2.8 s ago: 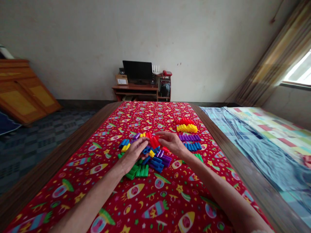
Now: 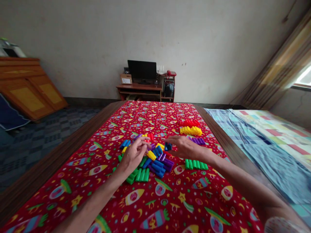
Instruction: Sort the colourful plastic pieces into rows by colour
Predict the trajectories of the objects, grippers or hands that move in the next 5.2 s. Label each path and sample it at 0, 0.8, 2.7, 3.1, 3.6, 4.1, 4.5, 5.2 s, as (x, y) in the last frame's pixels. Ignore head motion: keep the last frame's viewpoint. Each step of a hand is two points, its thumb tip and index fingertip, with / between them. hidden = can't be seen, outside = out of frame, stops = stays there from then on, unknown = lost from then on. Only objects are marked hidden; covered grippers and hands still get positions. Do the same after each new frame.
blue plastic piece: (168, 147) (189, 150) hidden hidden hidden hidden hidden hidden
blue plastic piece: (158, 151) (158, 151) (158, 151) (157, 151) (160, 148) (201, 147) (200, 150) hidden
left hand: (151, 147)/(151, 142) (150, 150)/(155, 151) (154, 158)/(155, 156) (154, 156)/(156, 150) (158, 150)/(159, 151) (158, 160)/(163, 159) (154, 159)/(161, 155) (152, 153)/(157, 151)
right hand: (170, 152)/(162, 145) (192, 153)/(185, 147) (164, 155)/(159, 156) (160, 154)/(159, 151) (164, 152)/(156, 144) (205, 151)/(196, 143) (201, 153)/(194, 146) (170, 167)/(166, 161)

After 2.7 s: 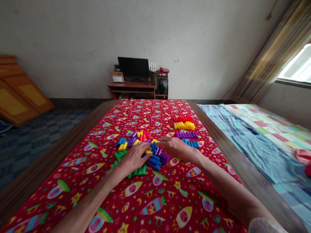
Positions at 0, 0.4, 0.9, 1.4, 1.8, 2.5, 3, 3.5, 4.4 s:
blue plastic piece: (155, 148) (153, 146) (155, 142) (194, 140) (193, 143) hidden hidden hidden hidden
purple plastic piece: (164, 158) (164, 158) (164, 158) (164, 158) (164, 158) (166, 155) (168, 150) (163, 159) (181, 134)
blue plastic piece: (155, 160) (155, 160) (155, 160) (155, 160) (155, 160) (155, 160) (149, 155) (149, 156) (150, 159)
left hand: (151, 153)/(151, 151) (150, 151)/(152, 145) (153, 145)/(154, 146) (154, 155)/(159, 153) (151, 154)/(157, 150) (148, 149)/(153, 146) (155, 154)/(159, 149) unknown
right hand: (160, 149)/(155, 151) (156, 149)/(154, 146) (159, 146)/(152, 139) (197, 143)/(190, 137) (194, 146)/(187, 140) (165, 160)/(162, 154) (165, 157)/(161, 145) (162, 168)/(153, 153) (183, 134)/(179, 129)

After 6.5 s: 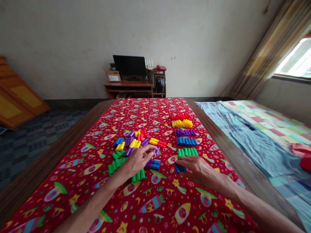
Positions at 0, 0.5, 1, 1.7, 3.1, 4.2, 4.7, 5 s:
blue plastic piece: (181, 146) (197, 139) stops
blue plastic piece: (156, 165) (156, 165) (158, 161) (159, 149) (184, 140) hidden hidden hidden
purple plastic piece: (148, 164) (148, 164) (151, 162) (152, 152) (148, 152) (158, 153) (188, 127) (190, 129)
left hand: (155, 153)/(158, 152) (156, 160)/(161, 159) (154, 165)/(162, 156) (154, 154)/(157, 145) (155, 153)/(156, 151) (156, 149)/(157, 150) (152, 150)/(156, 150) (153, 155)/(160, 151)

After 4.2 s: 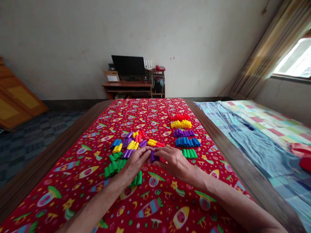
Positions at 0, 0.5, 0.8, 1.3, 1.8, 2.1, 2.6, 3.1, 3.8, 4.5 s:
purple plastic piece: (154, 156) (186, 128) (188, 131) hidden hidden hidden hidden hidden hidden hidden
purple plastic piece: (154, 152) (154, 152) (154, 152) (155, 154) (158, 152) (186, 125) (189, 132) hidden hidden hidden
purple plastic piece: (143, 144) (143, 144) (143, 144) (143, 144) (144, 144) (144, 144) (145, 145) (144, 144) (160, 149) hidden
left hand: (153, 151)/(154, 152) (149, 152)/(153, 152) (150, 157)/(157, 152) (153, 159)/(156, 153) (156, 156)/(155, 143) (145, 148)/(149, 144) (145, 147)/(148, 142) (145, 147)/(147, 136) (157, 153)/(159, 138) (151, 148)/(157, 142)
right hand: (154, 164)/(154, 160) (185, 132)/(183, 126) (187, 135)/(183, 129) (182, 132)/(178, 129) (161, 156)/(155, 150) (188, 130)/(184, 122) (192, 134)/(187, 127) (188, 127)/(184, 124) (161, 157)/(156, 148) unknown

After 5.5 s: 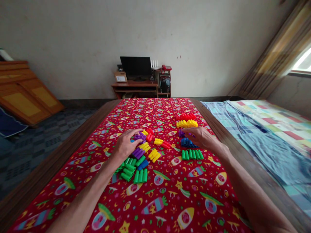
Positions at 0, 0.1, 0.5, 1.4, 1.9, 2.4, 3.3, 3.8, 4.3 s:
purple plastic piece: (138, 137) (147, 140) (166, 154) (195, 131) (194, 131) hidden hidden hidden hidden
purple plastic piece: (141, 133) (141, 133) (141, 133) (141, 133) (142, 135) (141, 138) (169, 147) (200, 126) (201, 132)
left hand: (142, 139)/(143, 131) (147, 141)/(149, 132) (160, 155)/(171, 153) (139, 139)/(143, 137) (140, 141)/(142, 139) (142, 141)/(144, 136) (167, 152)/(162, 135) (151, 146)/(154, 139) (137, 152)/(143, 143)
right hand: (186, 135)/(181, 135) (177, 139)/(173, 140) (164, 162)/(156, 154) (192, 134)/(189, 127) (193, 133)/(188, 128) (189, 130)/(185, 127) (174, 155)/(163, 147) (200, 129)/(195, 123) (204, 133)/(197, 129)

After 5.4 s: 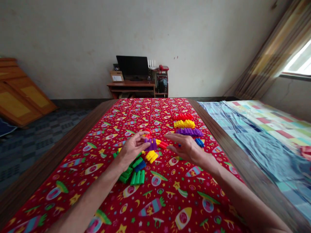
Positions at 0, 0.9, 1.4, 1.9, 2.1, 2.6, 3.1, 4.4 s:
purple plastic piece: (151, 144) (196, 130) (196, 131) hidden hidden hidden hidden hidden
purple plastic piece: (140, 141) (140, 141) (140, 141) (140, 141) (139, 142) (141, 138) (157, 154) (191, 130)
left hand: (151, 144)/(148, 134) (149, 143)/(149, 141) (148, 143)/(149, 142) (134, 139)/(138, 135) (138, 145)/(143, 139) (140, 140)/(140, 139) (158, 148)/(157, 148) (144, 145)/(147, 141)
right hand: (169, 147)/(165, 140) (201, 131)/(196, 128) (200, 132)/(194, 130) (202, 131)/(197, 127) (201, 130)/(197, 127) (181, 135)/(175, 136) (159, 163)/(157, 152) (191, 132)/(188, 128)

